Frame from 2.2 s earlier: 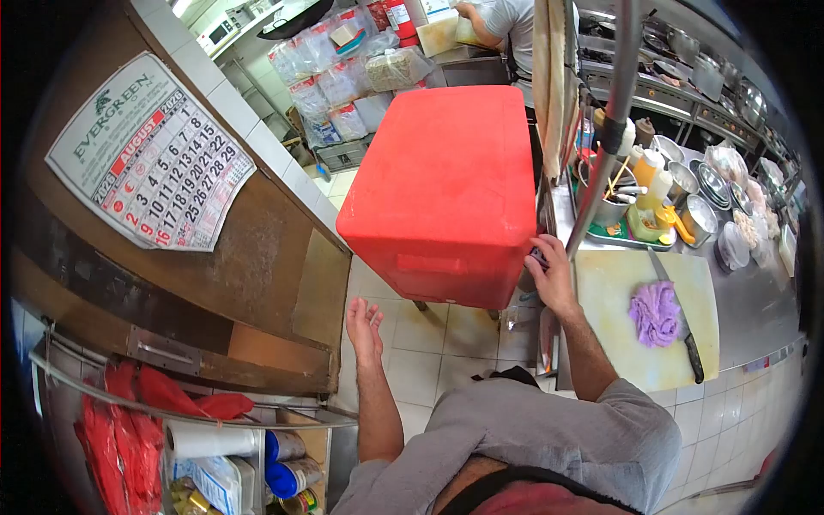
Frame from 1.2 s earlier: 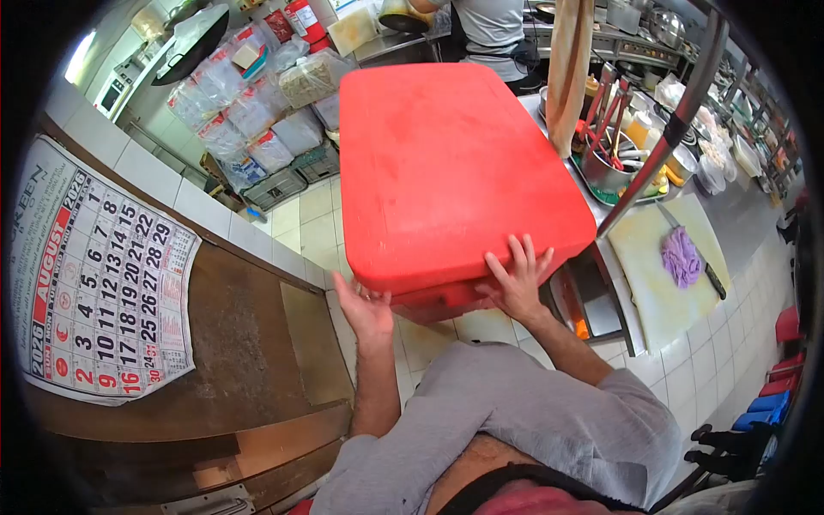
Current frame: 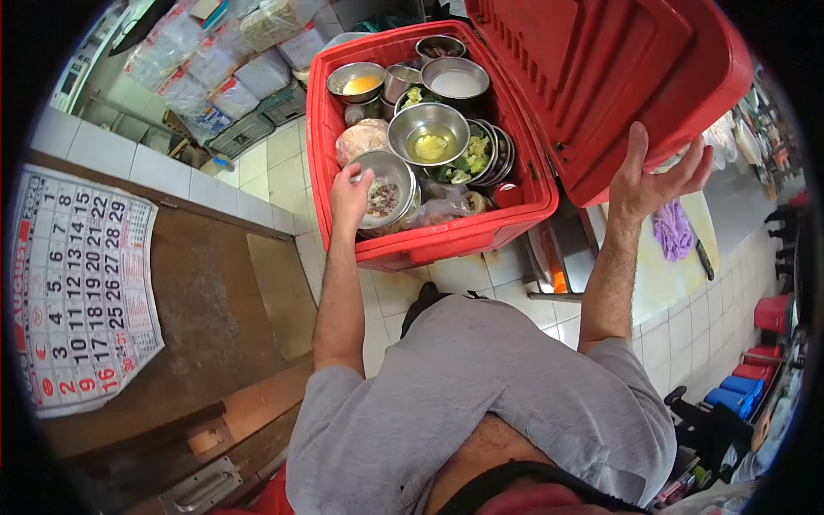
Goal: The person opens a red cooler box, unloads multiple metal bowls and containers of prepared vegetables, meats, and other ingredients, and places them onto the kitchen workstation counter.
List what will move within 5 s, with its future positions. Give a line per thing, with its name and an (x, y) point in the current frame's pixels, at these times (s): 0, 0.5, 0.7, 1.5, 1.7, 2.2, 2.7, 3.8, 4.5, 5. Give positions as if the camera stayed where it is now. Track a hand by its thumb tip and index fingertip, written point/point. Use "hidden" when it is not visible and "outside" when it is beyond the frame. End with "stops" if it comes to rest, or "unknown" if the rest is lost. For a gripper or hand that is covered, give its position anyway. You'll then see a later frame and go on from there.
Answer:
red cooler lid: (612, 84) (571, 36) (570, 23) (492, 45) (432, 110) stops
steel bowl of yellowish liquid: (429, 135) (432, 133) (432, 130) (608, 338) (670, 339) (740, 307) (757, 274) (753, 200) (753, 174) (753, 174)
stack of empty steel bowls: (683, 95) (683, 95) (683, 95) (683, 95) (683, 95) (683, 95) (683, 95) (696, 80) (742, 198) (740, 204)
left hand: (368, 171)/(358, 167) (395, 134)/(393, 129) (394, 132)/(394, 132) (556, 321)/(555, 321) (636, 317)/(635, 318) (735, 279)/(728, 281) (734, 149)/(728, 149) (692, 93)/(690, 89) (740, 223)/(738, 222) (744, 228)/(736, 223)
right hand: (634, 123)/(699, 135) (567, 149)/(581, 121) (574, 148)/(588, 116) (640, 325)/(650, 289) (680, 348)/(687, 318) (742, 326)/(742, 318) (763, 288)/(761, 282) (759, 210)/(758, 207) (750, 159)/(750, 154) (710, 115)/(707, 110)

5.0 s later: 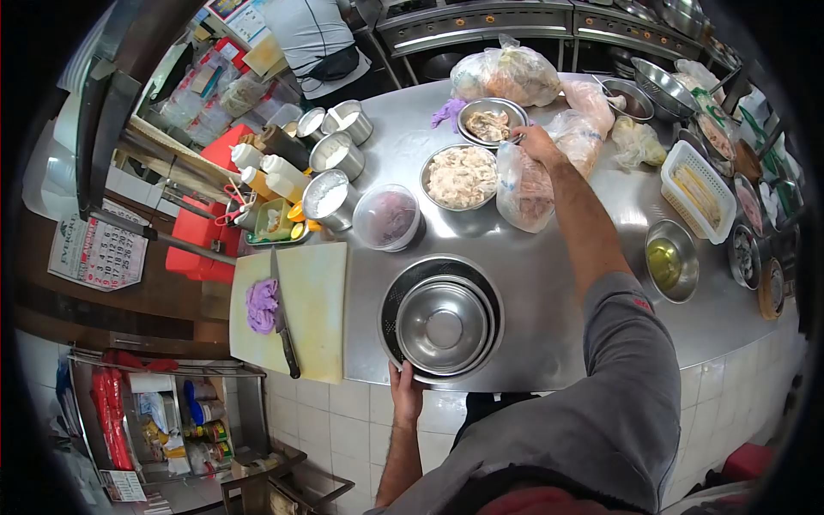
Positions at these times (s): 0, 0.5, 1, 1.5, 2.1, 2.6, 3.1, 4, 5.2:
red cooler lid: (200, 212) (200, 212) (200, 212) (200, 212) (200, 212) (200, 212) (200, 212) (199, 217) (162, 220)
steel bowl of sliced meat: (492, 122) (537, 157) (553, 160) (553, 160) (553, 160) (553, 160) (553, 160) hidden hidden
clear bag of pink meat: (525, 189) (540, 225) (528, 248) (528, 248) (528, 248) (528, 248) (528, 248) hidden hidden
clear bag of pale food: (575, 142) (591, 154) (605, 172) (605, 172) (605, 172) hidden hidden hidden hidden
purple cloth: (448, 113) (448, 113) (471, 128) (509, 185) (508, 179) (441, 225) hidden hidden hidden
steel bowl of chopped chicken: (461, 176) (461, 176) (461, 176) (462, 211) (459, 222) (459, 222) (459, 222) hidden hidden
round lidded plastic tub: (386, 218) (386, 218) (386, 218) (386, 218) (382, 241) (376, 245) (376, 245) (376, 245) hidden
left hand: (407, 362)/(404, 347) (368, 321)/(367, 310) (366, 315)/(362, 304) (370, 233)/(361, 223) (369, 267)/(359, 254) (316, 408)/(312, 389) (230, 391)/(230, 382) (168, 328)/(171, 326) (180, 234)/(181, 229)
right hand: (521, 143)/(515, 134) (578, 182)/(569, 174) (478, 136)/(475, 131) (489, 181)/(479, 183) (519, 215)/(523, 209) (492, 255)/(496, 229) (209, 302)/(204, 292) (179, 275)/(180, 273) (131, 239)/(122, 231)

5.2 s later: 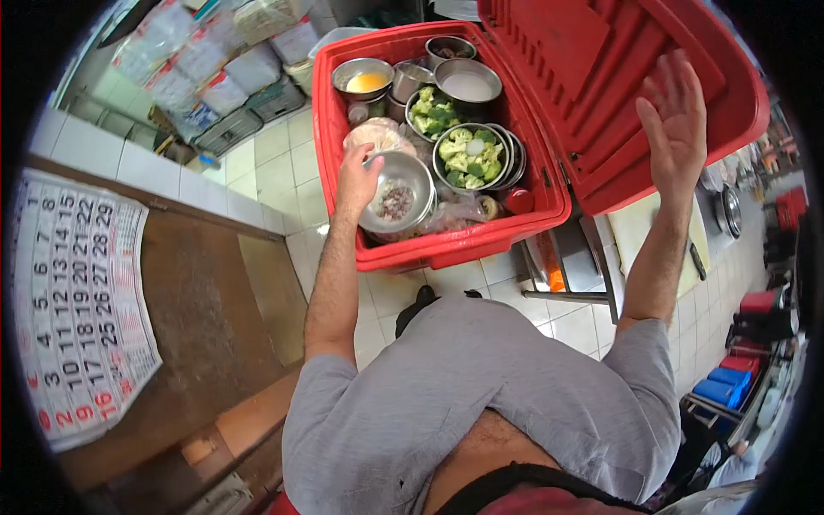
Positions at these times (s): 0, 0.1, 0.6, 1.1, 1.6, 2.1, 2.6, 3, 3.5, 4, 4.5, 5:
red cooler lid: (618, 90) (607, 89) (613, 74) (603, 48) (593, 41) (600, 60) (602, 63) (652, 96) stops
steel bowl of white liquid: (467, 81) (467, 81) (467, 81) (467, 81) (468, 83) (464, 83) (414, 108) (383, 117) (385, 120) (417, 125) (453, 159) (382, 168)
steel pot of mushrooms: (451, 50) (451, 50) (451, 50) (451, 50) (451, 50) (451, 50) (451, 50) (451, 50) (451, 50) (451, 57) (440, 35) (460, 36)
left hand: (379, 159)/(372, 146) (399, 146)/(394, 133) (434, 93)/(428, 93) (440, 73)/(429, 78) (439, 56)/(431, 62) (434, 68)/(434, 69) (382, 94)/(383, 91) (349, 116)/(349, 114) (351, 125)/(350, 124) (380, 126)/(378, 123) (408, 154)/(405, 152) (342, 179)/(342, 175)
right hand: (659, 99)/(688, 62) (663, 62)/(676, 29) unknown

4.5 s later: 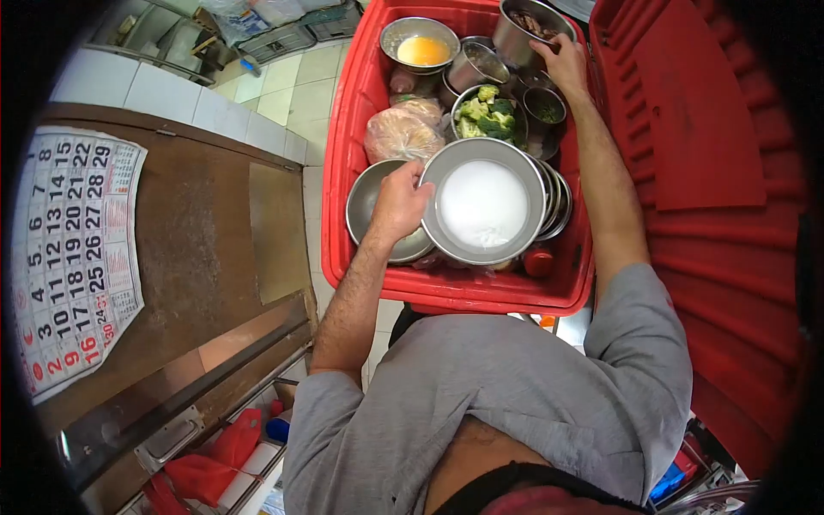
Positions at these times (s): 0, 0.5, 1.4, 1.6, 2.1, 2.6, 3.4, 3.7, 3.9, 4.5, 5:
steel bowl of white liquid: (483, 202) (392, 192) (539, 94) (532, 107) (441, 298) (563, 414) (651, 367) stops
steel pot of mushrooms: (532, 31) (556, 59) (621, 226) (610, 276) (588, 390) (621, 486) (765, 347) (767, 272) (754, 257) (748, 209) (771, 322)
left hand: (429, 184)/(428, 177) (341, 193)/(342, 185) (493, 88)/(486, 84) (482, 95)/(482, 94) (392, 260)/(403, 251) (544, 405)/(548, 399) (632, 366)/(625, 358) (573, 402)/(566, 396) (558, 414)/(551, 411) (514, 437)/(513, 440) (456, 386)/(445, 376)
right hand: (531, 44)/(549, 43) (565, 81)/(589, 84) (618, 289)/(644, 280) (608, 340)/(637, 329) (606, 424)/(621, 397) (617, 503)/(630, 493) (761, 356)/(763, 356) (766, 274)/(768, 275) (756, 258)/(757, 257) (742, 225)/(749, 211) (778, 337)/(783, 317)

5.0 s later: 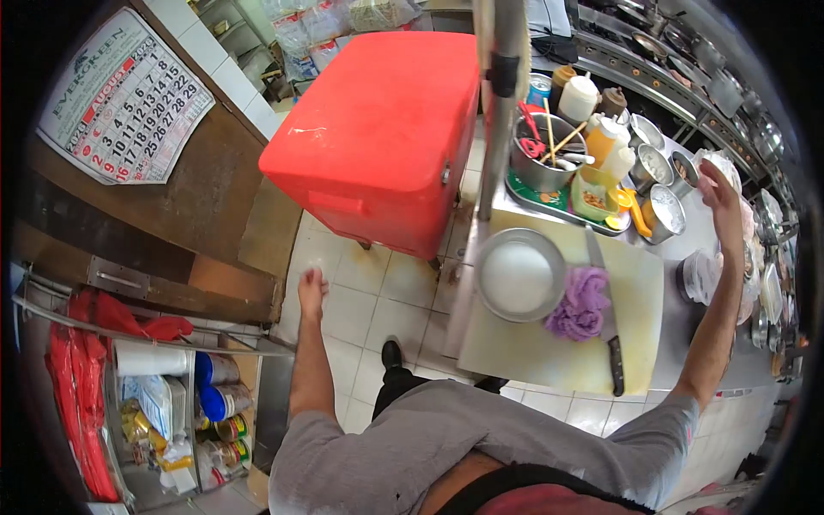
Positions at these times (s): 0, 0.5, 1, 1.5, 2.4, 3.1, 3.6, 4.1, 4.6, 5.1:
red cooler lid: (376, 109) (359, 110) (351, 89) (465, 62) (489, 80) (477, 71) stops
steel pot of minced garlic: (395, 88) (395, 88) (395, 88) (395, 88) (395, 88) (395, 88) (391, 90) (390, 75) (346, 66) (303, 120)
steel cup of chopped greens: hidden hidden hidden (429, 104) (429, 104) (429, 104) (429, 104) (428, 101) (438, 105) (375, 136)
left hand: (318, 269)/(318, 271) (260, 166)/(279, 169) (248, 129)/(252, 104) (303, 113)/(293, 100) (304, 129)/(301, 124) (317, 96)/(316, 91) (385, 81)/(379, 89) (378, 73)/(376, 80) (328, 69)/(326, 74) (283, 109)/(280, 112)
right hand: (704, 178)/(703, 162) (376, 305)/(389, 277) (333, 169)/(341, 136) (369, 113)/(361, 107) (424, 108)/(456, 119) (403, 95)/(416, 95) (365, 128)/(372, 122) (424, 107)/(429, 100) (436, 112)/(438, 111) (358, 155)/(369, 150)

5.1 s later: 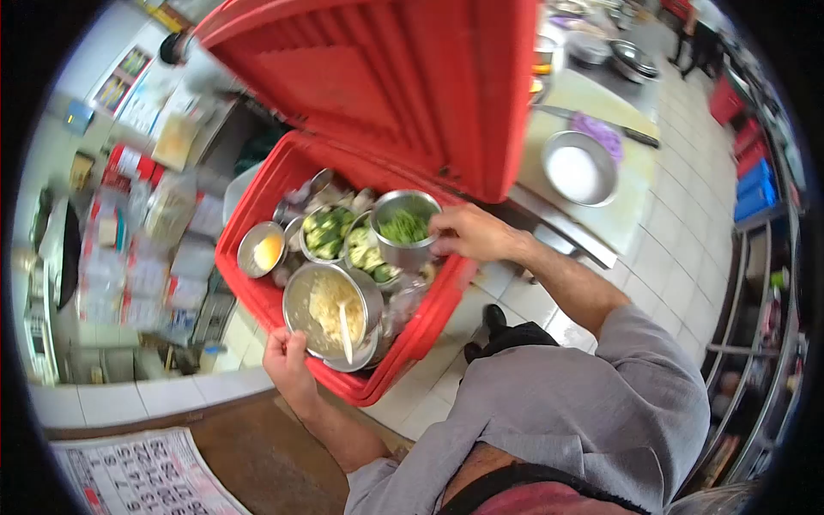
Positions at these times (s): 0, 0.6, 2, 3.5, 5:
steel pot of minced garlic: (331, 309) (676, 198) (564, 19) hidden hidden
steel cup of chopped greens: (406, 228) (706, 203) (564, 4) hidden hidden
left hand: (294, 331)/(295, 337) (622, 195)/(621, 203) (552, 24)/(550, 30) (654, 255)/(641, 261) (319, 396)/(315, 395)
right hand: (440, 250)/(438, 236) (720, 226)/(720, 219) (578, 8)/(575, 6) (623, 47)/(605, 37) (293, 202)/(293, 200)

